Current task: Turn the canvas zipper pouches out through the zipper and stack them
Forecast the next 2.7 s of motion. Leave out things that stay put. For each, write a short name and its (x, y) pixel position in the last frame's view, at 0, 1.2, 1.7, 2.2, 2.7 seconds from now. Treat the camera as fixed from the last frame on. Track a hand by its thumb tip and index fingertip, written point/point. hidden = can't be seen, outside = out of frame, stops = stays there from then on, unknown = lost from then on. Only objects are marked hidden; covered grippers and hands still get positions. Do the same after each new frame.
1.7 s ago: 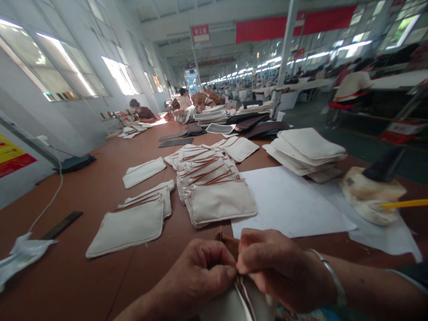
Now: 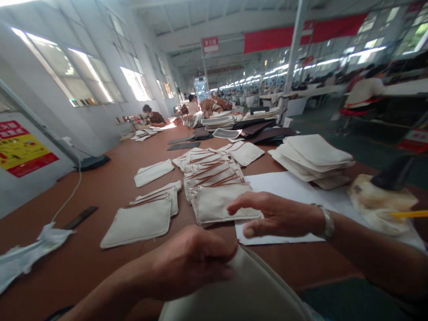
cream canvas zipper pouch: hidden (255, 282) (259, 270) stops
right hand: (242, 244)/(232, 226) (256, 253)/(260, 255) (259, 251)/(258, 248) (255, 245)/(254, 246) (255, 248)/(255, 250)

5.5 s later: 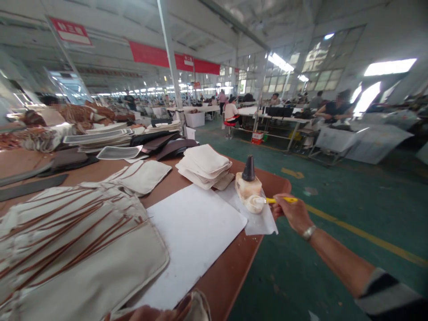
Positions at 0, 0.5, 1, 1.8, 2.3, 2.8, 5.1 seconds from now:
cream canvas zipper pouch: hidden hidden outside outside outside outside (189, 233)
yellow-handled glue brush: (274, 201) (272, 218) (278, 210) (256, 299) (264, 270) hidden hidden
right hand: (275, 198)/(273, 200) (269, 218)/(268, 219) (267, 201)/(272, 208) (198, 320)/outside (225, 275)/(240, 295) unknown

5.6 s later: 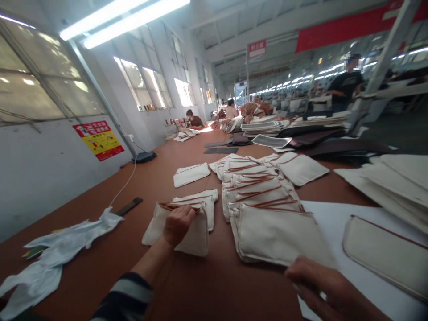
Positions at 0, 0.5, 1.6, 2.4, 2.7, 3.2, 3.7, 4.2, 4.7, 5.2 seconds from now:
cream canvas zipper pouch: (184, 232) outside outside outside outside outside outside outside outside outside
left hand: (200, 215)/(198, 214) outside outside outside outside outside outside outside outside outside
right hand: (293, 280)/(287, 282) outside outside outside outside outside outside unknown

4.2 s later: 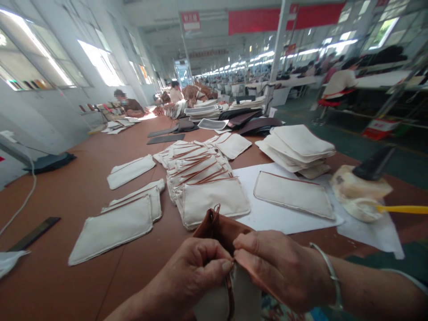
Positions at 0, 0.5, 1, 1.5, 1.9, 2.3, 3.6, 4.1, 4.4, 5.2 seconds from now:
cream canvas zipper pouch: (227, 281) (229, 287) (232, 292) (230, 291) (233, 296) (232, 295) (200, 315) (204, 289) (222, 300) (232, 290)
left hand: (241, 263)/(227, 276) (235, 275)/(226, 289) (222, 281)/(224, 290) (233, 319)/(228, 276) (224, 283)/(224, 286) (228, 276)/(228, 285) (171, 301)/(168, 298) (194, 308)/(188, 295) outside/(220, 305) (221, 274)/(223, 291)
right hand: (250, 276)/(235, 269) (251, 286)/(245, 289) (236, 263)/(245, 276) (244, 274)/(245, 278) (251, 276)/(249, 279) (243, 275)/(244, 277) (208, 275)/(216, 271) (222, 235)/(219, 232) (232, 282)/(221, 276) (227, 274)/(232, 269)

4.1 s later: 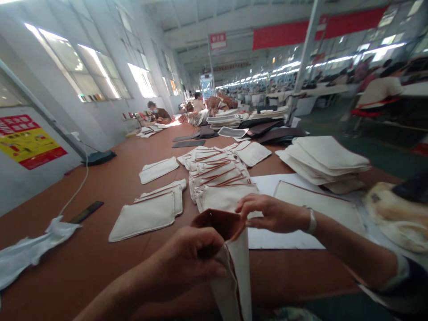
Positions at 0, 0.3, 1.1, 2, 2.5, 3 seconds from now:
cream canvas zipper pouch: (231, 263) (246, 275) (253, 273) (250, 280) (262, 289) (264, 289)
left hand: (224, 273)/(218, 264) (254, 292)/(243, 277) (243, 258)/(245, 272) (257, 261)/(250, 273) (258, 262)/(244, 283) (256, 272)/(244, 287)
right hand: (246, 224)/(242, 223) (254, 265)/(244, 258) (249, 258)/(254, 256) (266, 277)/(256, 275) (262, 268)/(278, 280) (268, 264)/(280, 281)

